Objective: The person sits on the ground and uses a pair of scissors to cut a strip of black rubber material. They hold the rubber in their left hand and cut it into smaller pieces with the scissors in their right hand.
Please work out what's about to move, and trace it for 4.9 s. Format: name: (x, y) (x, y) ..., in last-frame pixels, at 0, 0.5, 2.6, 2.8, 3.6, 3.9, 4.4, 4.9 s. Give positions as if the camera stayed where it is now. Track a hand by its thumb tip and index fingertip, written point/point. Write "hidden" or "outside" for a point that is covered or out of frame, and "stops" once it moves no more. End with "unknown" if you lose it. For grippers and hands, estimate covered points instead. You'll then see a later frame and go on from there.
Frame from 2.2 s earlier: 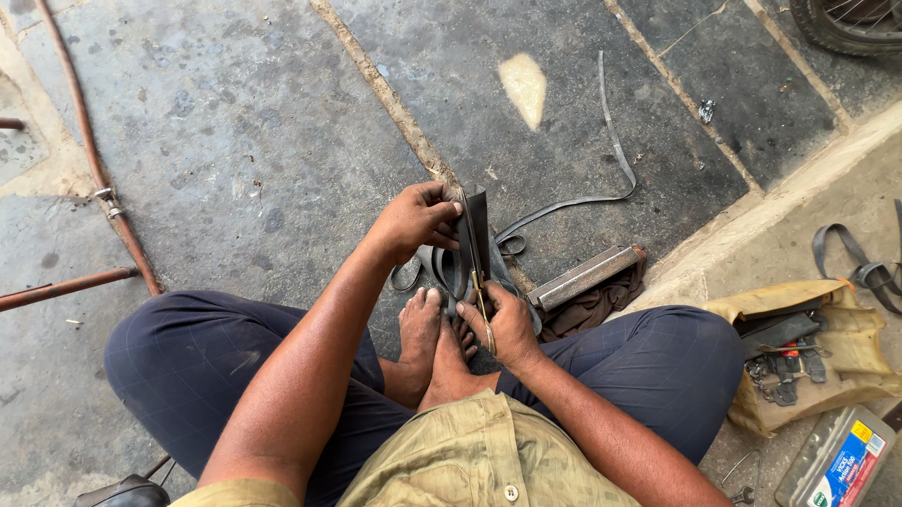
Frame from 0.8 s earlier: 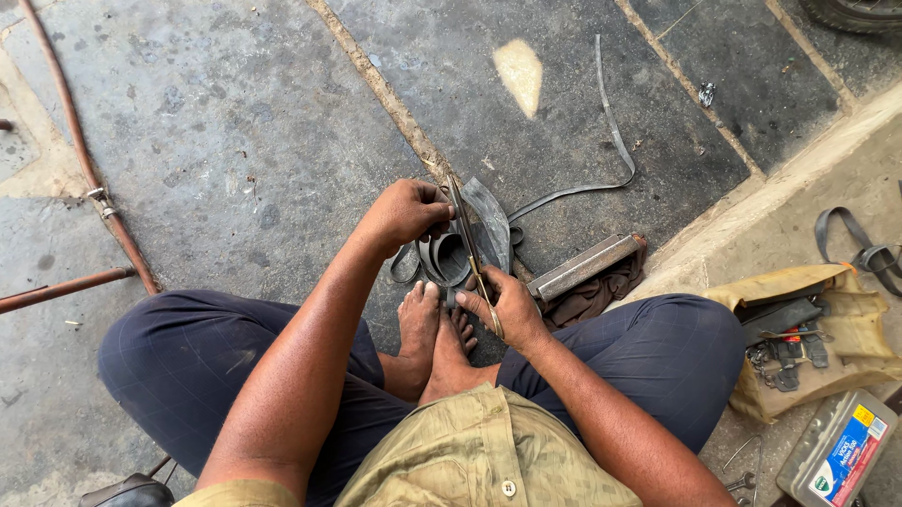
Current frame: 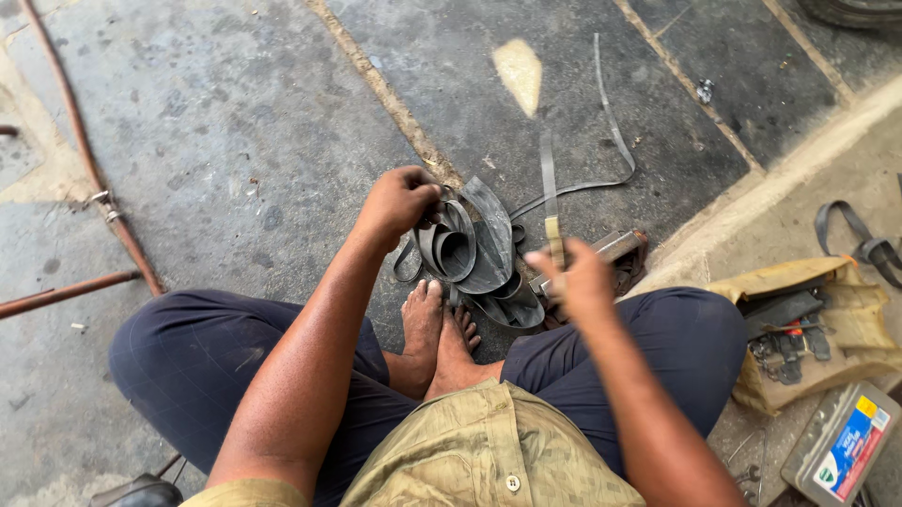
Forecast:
brass-handled scissors: (552, 225) (743, 409) (711, 443) stops
wide black rubber inner tube piece: (482, 256) (482, 256) (482, 256) (482, 256) (482, 256) (482, 256) (482, 256) (539, 207)
thin looped black rubber strip: (414, 251) (425, 237) hidden (769, 180) (697, 145) (701, 134) (870, 148) (887, 191)
long thin black rubber strip: (631, 168) (631, 168) (631, 168) (631, 168) (641, 123) (652, 118) (844, 171) (800, 171)
left hand: (437, 188)/(438, 193) (421, 164)/(438, 159) (614, 140)/(626, 114) (545, 212)/(553, 197) (588, 179)/(579, 175) (702, 137)/(701, 116) (535, 245)/(543, 217) (536, 220)/(534, 211)
right hand: (526, 260)/(546, 265) (715, 432)/(742, 442) unknown

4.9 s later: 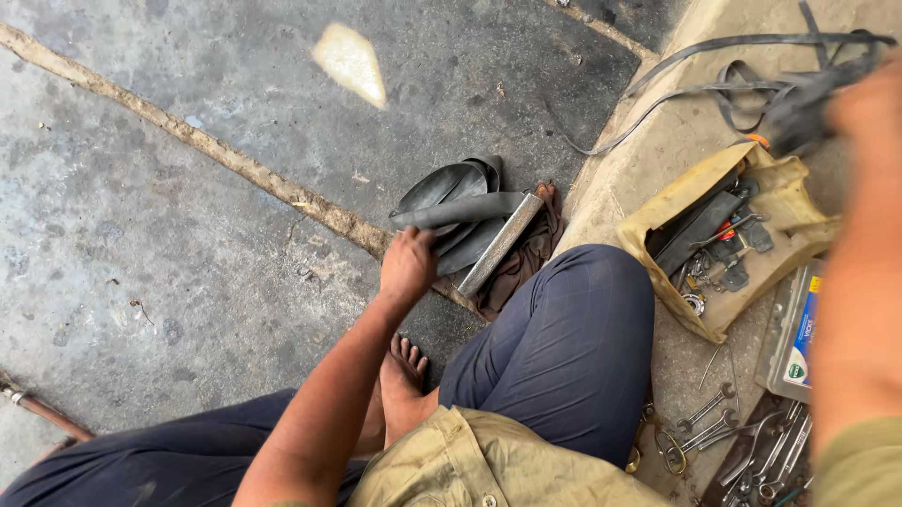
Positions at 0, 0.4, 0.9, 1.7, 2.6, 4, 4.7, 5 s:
wide black rubber inner tube piece: (451, 214) (446, 217) (391, 224) (420, 252) (430, 277) (408, 261) (390, 274) (409, 227)
thin looped black rubber strip: (782, 77) (781, 118) stops
long thin black rubber strip: (684, 93) (649, 125) stops
left hand: (431, 252)/(427, 241) (429, 249)/(416, 235) (319, 255)/(334, 243) (360, 334)/(380, 314) (367, 332)/(377, 332) (369, 333)/(394, 315) (295, 313)/(329, 305) (439, 363)/(439, 340)
right hand: (835, 95)/(874, 79) (565, 179)/(581, 147) (378, 327)/(381, 279) (400, 273)/(390, 244) (417, 315)/(385, 328) (395, 329)/(386, 310) (374, 376)/(368, 351) (408, 290)/(406, 276)

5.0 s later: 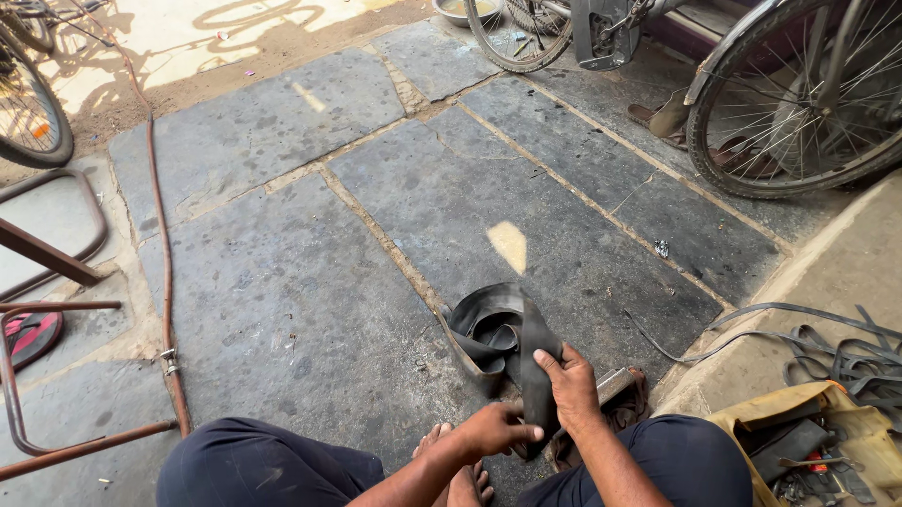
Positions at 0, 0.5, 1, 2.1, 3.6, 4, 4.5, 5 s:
brass-handled scissors: hidden hidden hidden hidden (503, 383) (516, 363) (488, 384) (489, 388)
wide black rubber inner tube piece: (514, 345) (493, 350) (494, 337) (516, 324) (494, 319) (484, 326) (483, 313) (484, 315)
left hand: (538, 434)/(537, 422) (475, 351)/(480, 353) (477, 346)/(474, 336) (471, 335)/(474, 318) (488, 361)/(490, 342) (454, 329)/(453, 315) (460, 320)/(457, 302) (465, 327)/(469, 310)
right hand: (539, 353)/(536, 346) (500, 384)/(500, 381) (604, 361)/(612, 358) outside (491, 412)/(513, 384) (495, 389)/(515, 381) (478, 418)/(485, 408) (474, 417)/(488, 408)

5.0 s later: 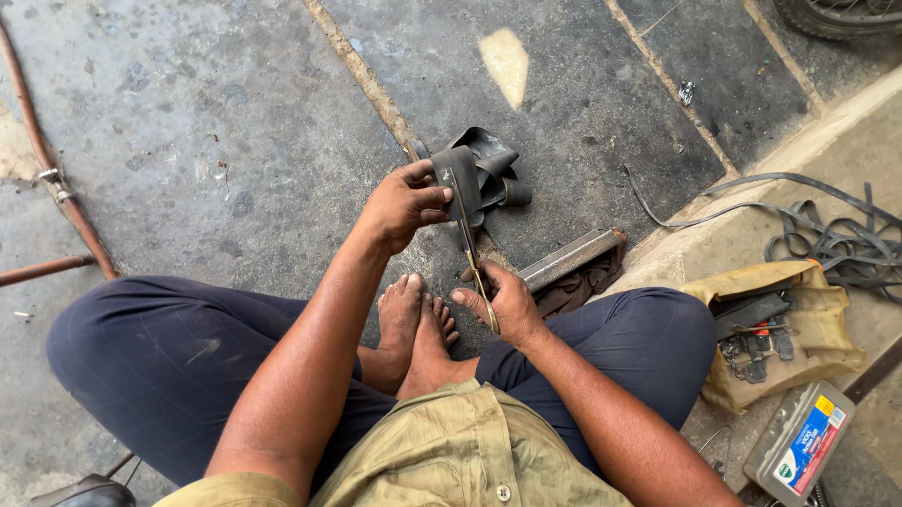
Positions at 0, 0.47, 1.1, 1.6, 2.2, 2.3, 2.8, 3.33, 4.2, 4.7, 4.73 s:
left hand: (448, 190)/(452, 166) (448, 192)/(450, 165) (447, 192)/(449, 163) (448, 191)/(450, 164) (448, 193)/(450, 164) (449, 192)/(451, 163) (448, 190)/(450, 160) (455, 206)/(459, 169) (459, 205)/(461, 177) (462, 213)/(462, 179) (461, 212)/(462, 179)

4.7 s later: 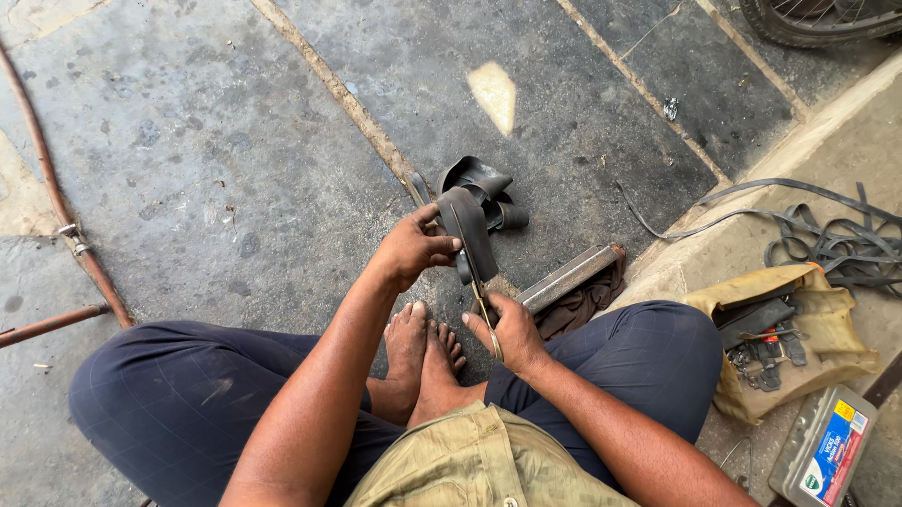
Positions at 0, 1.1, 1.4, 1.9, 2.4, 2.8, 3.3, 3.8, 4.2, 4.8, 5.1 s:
brass-handled scissors: (476, 289) (478, 287) (481, 292) (477, 290) (474, 297) (478, 301) stops
left hand: (456, 240)/(455, 209) (451, 225)/(448, 189) (455, 237)/(457, 212) (444, 220)/(448, 210) (443, 221)/(449, 206) (449, 231)/(452, 211) (456, 232)/(460, 214) (453, 231)/(455, 214) (449, 225)/(453, 217) (453, 231)/(454, 212) (448, 224)/(449, 210)

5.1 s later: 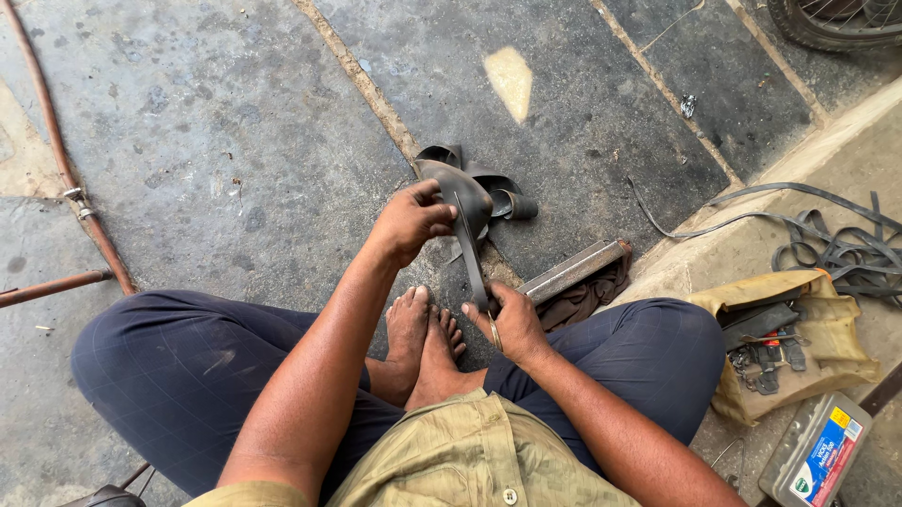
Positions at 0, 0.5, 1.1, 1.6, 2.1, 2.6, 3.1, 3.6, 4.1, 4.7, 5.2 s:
wide black rubber inner tube piece: (469, 197) (469, 197) (471, 198) (476, 196) (474, 178) (474, 187) (478, 190) (481, 200) stops
left hand: (457, 209)/(459, 195) (456, 214)/(461, 196) (460, 218)/(463, 203) (465, 225)/(460, 185) (455, 201)/(455, 155) (456, 214)/(458, 171) (461, 219)/(464, 174) (465, 221)/(469, 184) (455, 206)/(461, 178) stops

